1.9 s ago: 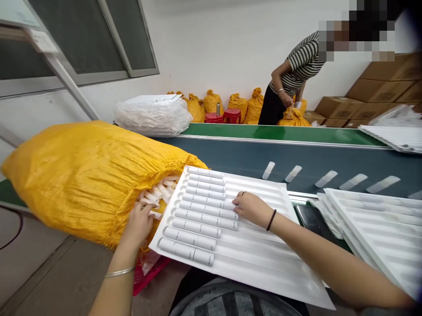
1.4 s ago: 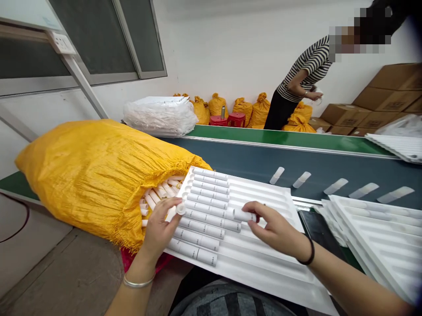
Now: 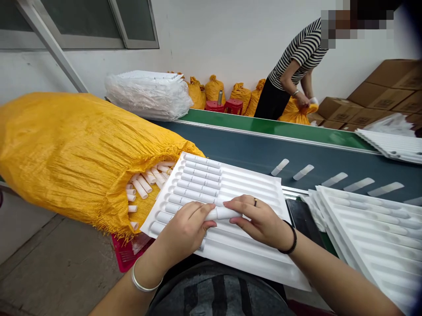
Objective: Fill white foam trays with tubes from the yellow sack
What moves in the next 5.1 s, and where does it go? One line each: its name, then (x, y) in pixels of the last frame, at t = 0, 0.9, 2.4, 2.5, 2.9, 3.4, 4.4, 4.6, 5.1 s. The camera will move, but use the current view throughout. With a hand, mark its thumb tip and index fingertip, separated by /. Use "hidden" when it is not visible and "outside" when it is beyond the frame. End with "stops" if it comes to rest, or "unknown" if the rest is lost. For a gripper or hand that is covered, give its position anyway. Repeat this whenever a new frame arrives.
white plastic tube: (210, 214) hidden (273, 165) stops
white plastic tube: hidden (147, 185) hidden hidden (252, 159) (275, 160) stops
white plastic tube: hidden hidden hidden hidden (143, 189) (154, 192) (202, 213) (209, 211) (209, 216)
left hand: (212, 222)/(217, 207) (149, 195)/(149, 188) (205, 216)/(207, 202) (206, 216)/(208, 202) (146, 190)/(148, 186) (154, 194)/(156, 186) (205, 218)/(204, 212) (204, 221)/(207, 209) (204, 222)/(207, 206)

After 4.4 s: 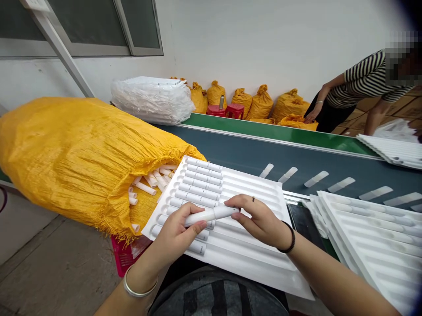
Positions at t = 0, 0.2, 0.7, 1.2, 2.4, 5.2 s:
white plastic tube: (203, 216) (209, 216) (206, 223) (250, 167) (268, 169) (268, 169)
white plastic tube: hidden hidden hidden (148, 192) (203, 200) (272, 164)
left hand: (206, 221)/(205, 215) (205, 225)/(208, 212) (205, 226)/(209, 209) (148, 191)/(152, 189) (196, 199)/(192, 199) unknown
right hand: (235, 215)/(225, 204) (233, 209)/(225, 204) (222, 222)/(215, 209) (250, 168)/(255, 172) (232, 200)/(220, 192) unknown

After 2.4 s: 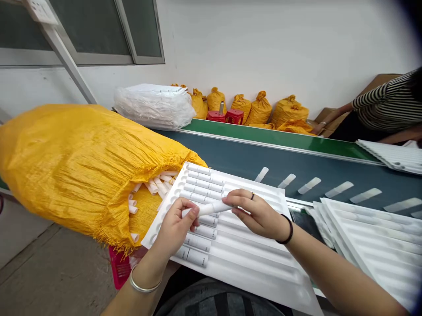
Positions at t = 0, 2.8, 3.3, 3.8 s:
white plastic tube: (206, 209) (274, 171) stops

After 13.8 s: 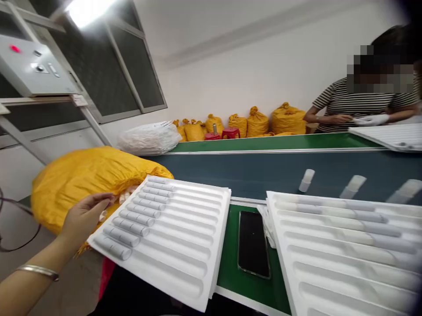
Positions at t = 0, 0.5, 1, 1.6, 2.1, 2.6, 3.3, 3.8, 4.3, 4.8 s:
white plastic tube: hidden hidden (84, 207) (6, 182) outside outside (221, 166) (192, 169) stops
white printed tube sleeve: hidden hidden hidden (158, 176) (100, 219) (119, 216) hidden hidden hidden hidden
white printed tube sleeve: hidden hidden hidden hidden hidden hidden hidden hidden (170, 186) (153, 204)
left hand: (113, 198)/(113, 196) (101, 216)/(104, 216) (105, 210)/(108, 210) (94, 203)/(97, 193) (90, 237)/(104, 213) (100, 230)/(110, 215) (111, 206)/(116, 201) (119, 207)/(129, 203) (116, 209)/(127, 203) (107, 203)/(110, 199)

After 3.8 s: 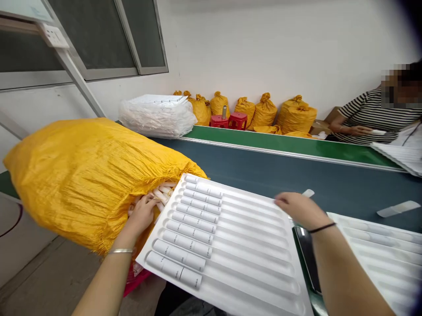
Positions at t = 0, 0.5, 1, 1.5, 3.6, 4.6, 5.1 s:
white plastic tube: hidden (146, 209) (165, 220) (210, 251) (303, 206) stops
white printed tube sleeve: hidden (218, 192) (231, 227) (233, 243) hidden hidden hidden
white plastic tube: hidden hidden hidden hidden (182, 220) (211, 240) (223, 244)
white printed tube sleeve: hidden hidden hidden hidden (217, 202) (228, 236) (233, 244)
left hand: (151, 209)/(158, 203) (146, 211)/(155, 203) (164, 221)/(162, 212) (211, 255)/(211, 240) (185, 225)/(183, 214) (205, 248)/(213, 230) (205, 251)/(220, 238)
right hand: (274, 200)/(272, 205) (223, 196)/(221, 192) (235, 230)/(228, 222) (245, 245)/(232, 236) (233, 197)/(229, 196) (233, 234)/(225, 232) (230, 230)/(234, 250)

